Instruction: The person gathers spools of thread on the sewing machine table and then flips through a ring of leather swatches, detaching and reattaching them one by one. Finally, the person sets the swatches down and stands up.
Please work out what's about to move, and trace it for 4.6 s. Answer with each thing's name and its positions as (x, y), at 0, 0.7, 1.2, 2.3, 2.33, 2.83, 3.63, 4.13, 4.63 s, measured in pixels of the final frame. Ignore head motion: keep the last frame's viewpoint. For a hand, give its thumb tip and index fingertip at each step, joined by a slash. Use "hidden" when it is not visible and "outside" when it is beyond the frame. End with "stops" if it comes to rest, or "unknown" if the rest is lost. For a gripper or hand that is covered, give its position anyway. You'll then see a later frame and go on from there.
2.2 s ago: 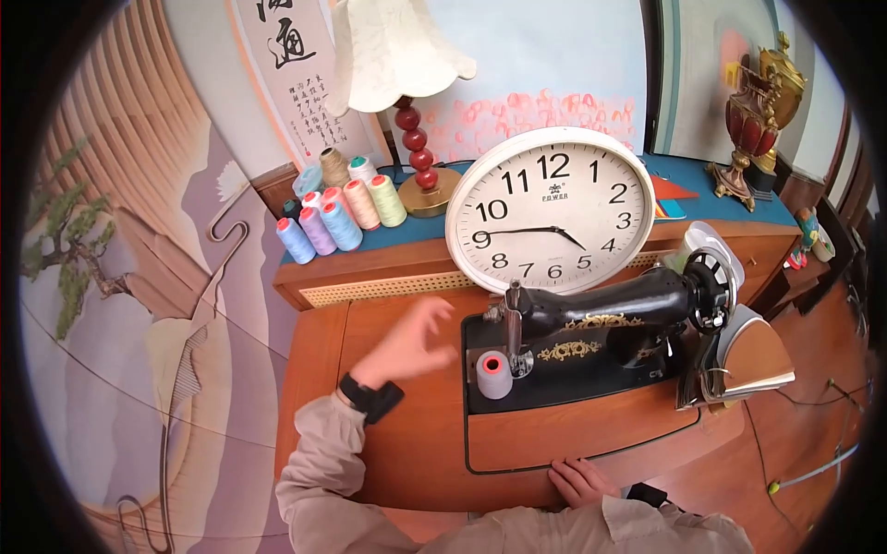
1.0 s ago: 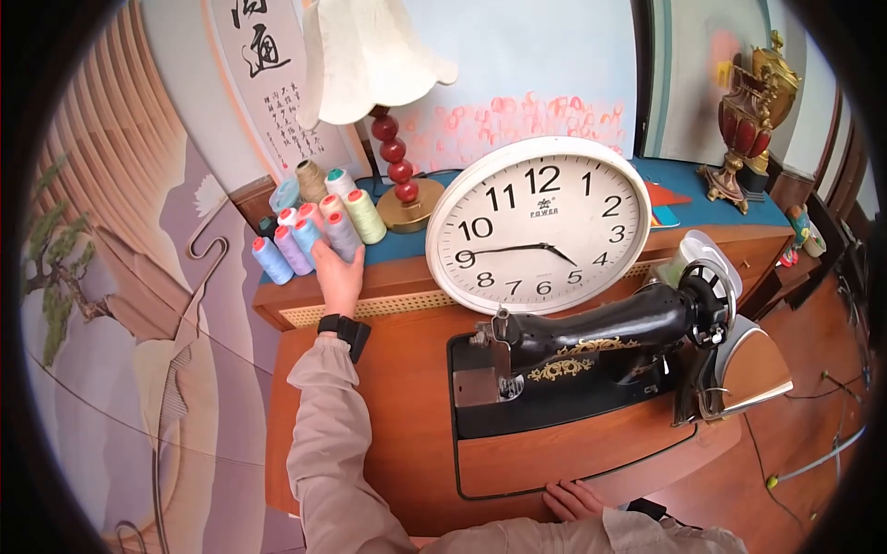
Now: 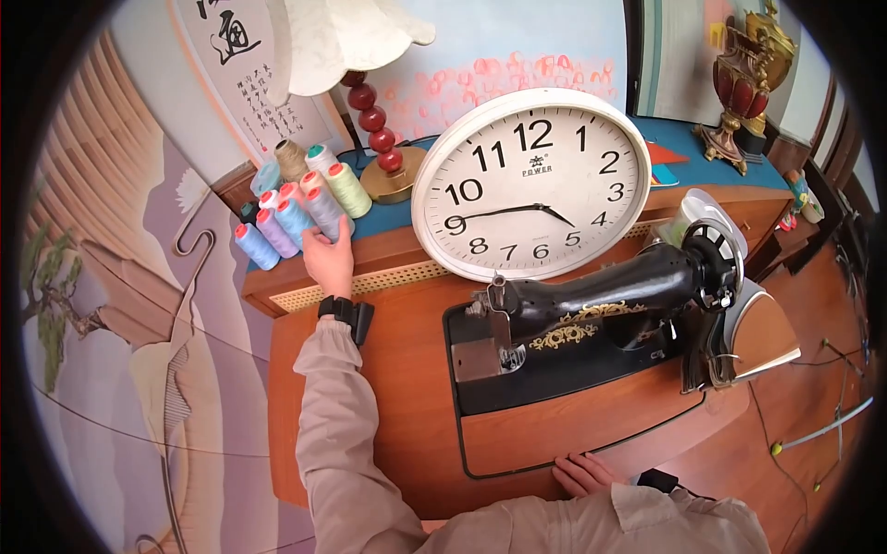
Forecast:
stack of leather swatches: (759, 335) (759, 335) (759, 335) (759, 339) (757, 337) (784, 348) (554, 466) (543, 509) (533, 513)
metal binder ring: (721, 367) (721, 367) (721, 367) (691, 358) (689, 356) (712, 357) (481, 476) (491, 475) (488, 473)
left hand: (345, 219)/(322, 232) (317, 224)/(308, 244) (326, 245)/(325, 258) (696, 406)/(691, 365) (702, 402)/(696, 361) (716, 363)/(717, 359) (465, 498)/(481, 485) (475, 503)/(481, 499) (477, 499)/(483, 499)
right hand: (573, 490)/(558, 469) (575, 483)/(561, 468) (565, 497)/(561, 470) (791, 363)/(800, 345) (790, 360)/(797, 342) (819, 371)/(819, 364) (668, 459)/(692, 416) (521, 505)/(495, 481) (503, 499)/(496, 494)

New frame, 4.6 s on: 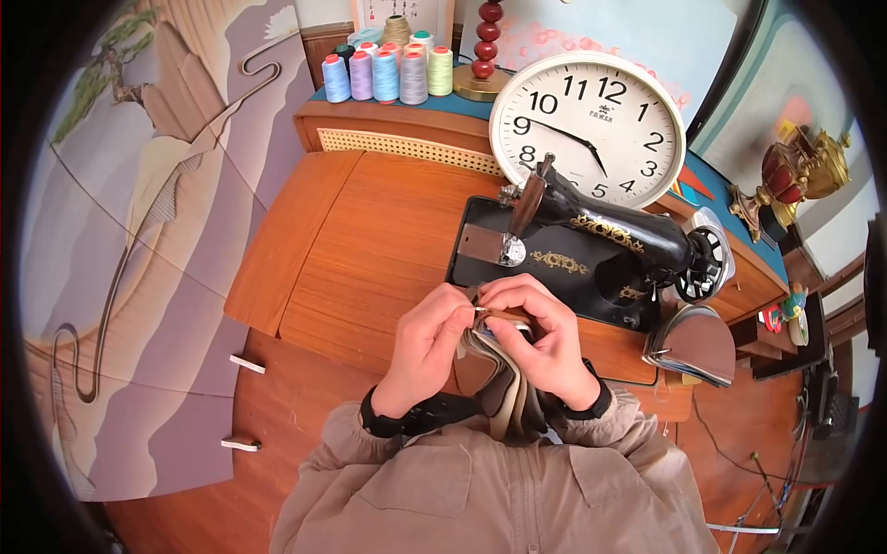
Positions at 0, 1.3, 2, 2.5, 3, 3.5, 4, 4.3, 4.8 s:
stack of leather swatches: (499, 374) (533, 402) (531, 401) (511, 367) (511, 356) (529, 371) (580, 375) (578, 382) (555, 364)
metal binder ring: (477, 309) (523, 325) (529, 332) (476, 315) (466, 288) (495, 286) (532, 311) (535, 322) (516, 306)
left hand: (470, 310)/(469, 323) (526, 318)/(519, 338) (531, 327)/(524, 345) (443, 277)/(454, 306) (467, 296)/(484, 318) (479, 289)/(482, 334) (536, 306)/(514, 350) (537, 312)/(514, 353) (509, 295)/(497, 340)
right hand: (491, 325)/(489, 313) (541, 342)/(542, 341) (544, 347)/(541, 347) (548, 315)/(543, 312) (529, 359)/(526, 328) (530, 372)/(525, 342) (598, 367)/(593, 332) (588, 375)/(592, 342) (575, 344)/(577, 320)

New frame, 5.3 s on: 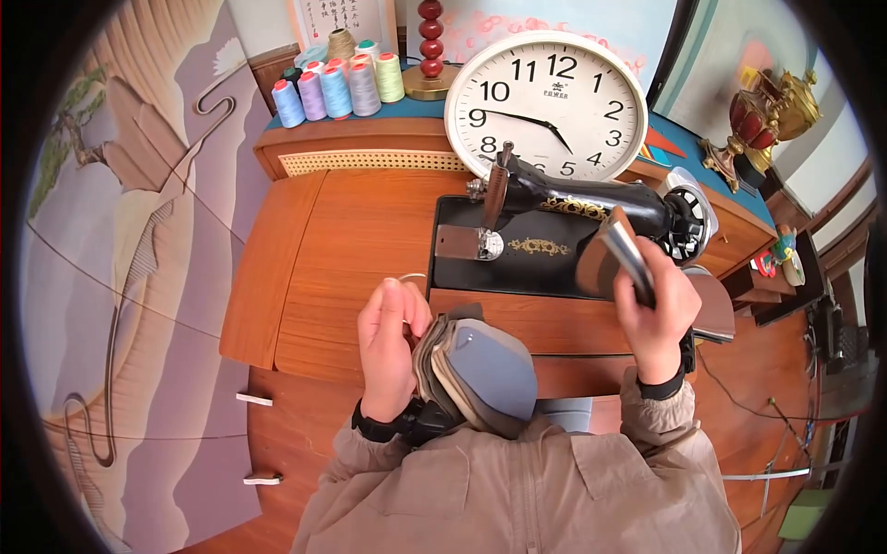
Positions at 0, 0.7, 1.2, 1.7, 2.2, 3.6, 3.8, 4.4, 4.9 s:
stack of leather swatches: (480, 371) (485, 366) (513, 346) (603, 295) (569, 306) stops
metal binder ring: (410, 280) (442, 262) (510, 285) (480, 273) (517, 283) (447, 291) (483, 298) (506, 331) (470, 331)
left hand: (390, 279)/(409, 320) (416, 260)/(432, 306) (484, 273)/(484, 322) (446, 269)/(468, 319) (475, 283)/(503, 328) (418, 280)/(438, 314) (461, 284)/(478, 318) (514, 328)/(529, 336) (474, 322)/(491, 332)
right hand: (622, 269)/(635, 240) (501, 374)/(495, 339) (564, 357)/(556, 323) (594, 330)/(598, 302) (502, 405)/(516, 341) (530, 338)/(547, 290) (544, 350)/(541, 323) (556, 338)/(546, 337) (550, 327)/(550, 311)

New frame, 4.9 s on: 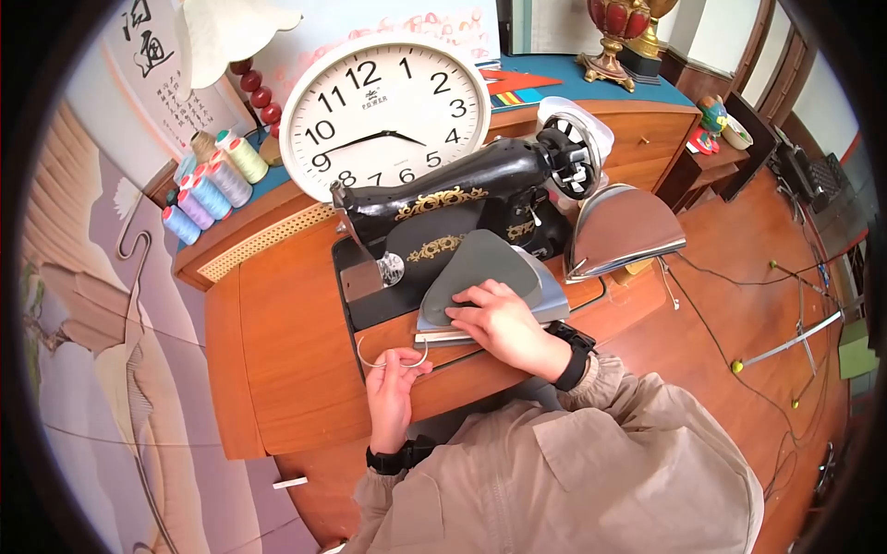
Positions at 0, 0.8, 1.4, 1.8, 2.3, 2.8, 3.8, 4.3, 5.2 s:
metal binder ring: (389, 363) (393, 367) (412, 373) (420, 363) (388, 355) (391, 355) (391, 355) (395, 357) (378, 370)
dark green-gray leather swatch: (480, 277) (480, 277) (480, 277) (480, 277) (480, 277) (476, 275) (459, 309) (456, 317) (428, 356)
left hand: (389, 353)/(411, 355) (399, 359)/(417, 353) (428, 371)/(439, 367) (429, 362)/(438, 361) (388, 354)/(407, 361) (391, 356)/(410, 364) (390, 357)/(411, 362) (393, 360)/(412, 365) (386, 364)/(404, 367)
right hand: (461, 327)/(455, 312) (459, 319)/(454, 310) (449, 375)/(441, 369) (459, 364)/(453, 357) (455, 327)/(448, 313) (451, 318)/(447, 312) (447, 347)/(437, 339) (444, 355)/(439, 349) (432, 408)/(438, 399)

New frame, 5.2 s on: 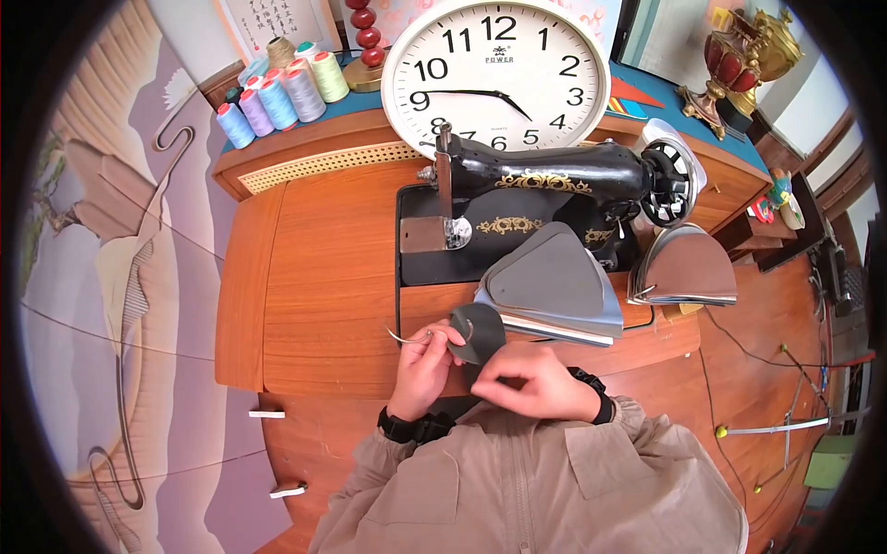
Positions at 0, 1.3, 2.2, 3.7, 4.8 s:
metal binder ring: (428, 337) (438, 359) (450, 343) (463, 407) (443, 326)
dark green-gray leather swatch: (477, 334) (492, 369) (487, 374) (466, 408) (467, 378)
left hand: (440, 332)/(458, 340) (470, 368)/(471, 345) (460, 340)/(474, 335) (408, 424)/(434, 349) (456, 334)/(454, 333)
right hand: (481, 392)/(489, 385) (478, 355)/(479, 355) (500, 333)/(502, 331) (503, 406)/(490, 407) (510, 304)/(510, 288)

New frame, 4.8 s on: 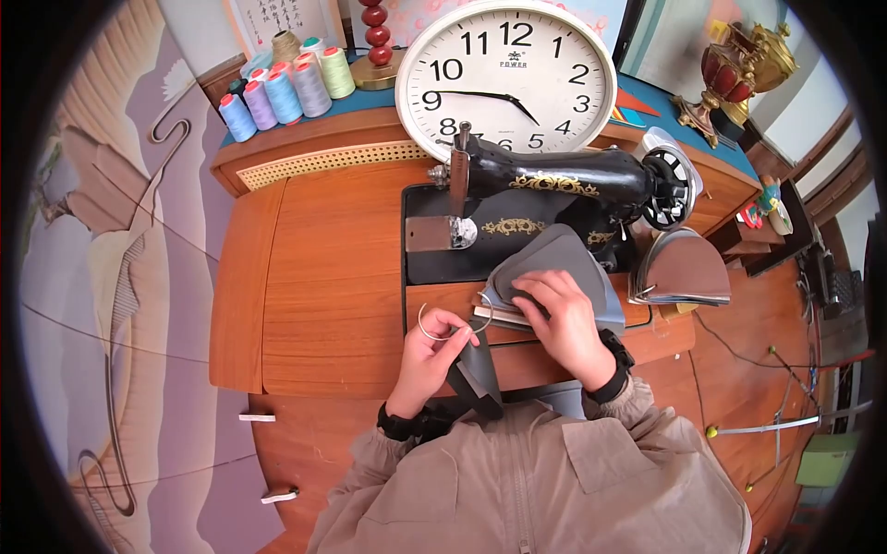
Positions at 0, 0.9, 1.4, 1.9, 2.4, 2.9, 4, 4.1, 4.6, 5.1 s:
metal binder ring: (455, 324) (474, 337) (465, 341) (464, 350) (452, 335) (461, 337) (473, 347) (466, 351) (456, 358) (466, 335)
dark green-gray leather swatch: (477, 377) (477, 388) (474, 389) (476, 410) (463, 394) (469, 391) hidden hidden hidden hidden
gray leather swatch: (549, 269) (531, 303) (539, 310) (517, 349) (506, 367) (511, 367) (510, 394) (504, 400) hidden hidden
dark gray leather swatch: hidden (555, 266) (555, 266) (555, 266) (555, 266) (551, 265) (550, 316) (545, 332) (521, 365) (506, 386)
left hand: (468, 331)/(466, 331) (482, 344)/(479, 347) (477, 341)/(473, 342) (484, 361)/(482, 329) (466, 346)/(467, 342) (473, 349)/(474, 347) (483, 354)/(485, 352) (474, 347)/(477, 344) (475, 350)/(477, 346) (443, 329)/(483, 315)
right hand: (521, 302)/(522, 286) (530, 320)/(523, 312) (535, 361)/(521, 347) (494, 366)/(492, 361) (517, 310)/(516, 289) (529, 299)/(527, 292) (549, 364)/(531, 349) (535, 385)/(520, 374) (495, 400)/(483, 386) (490, 348)/(489, 346)

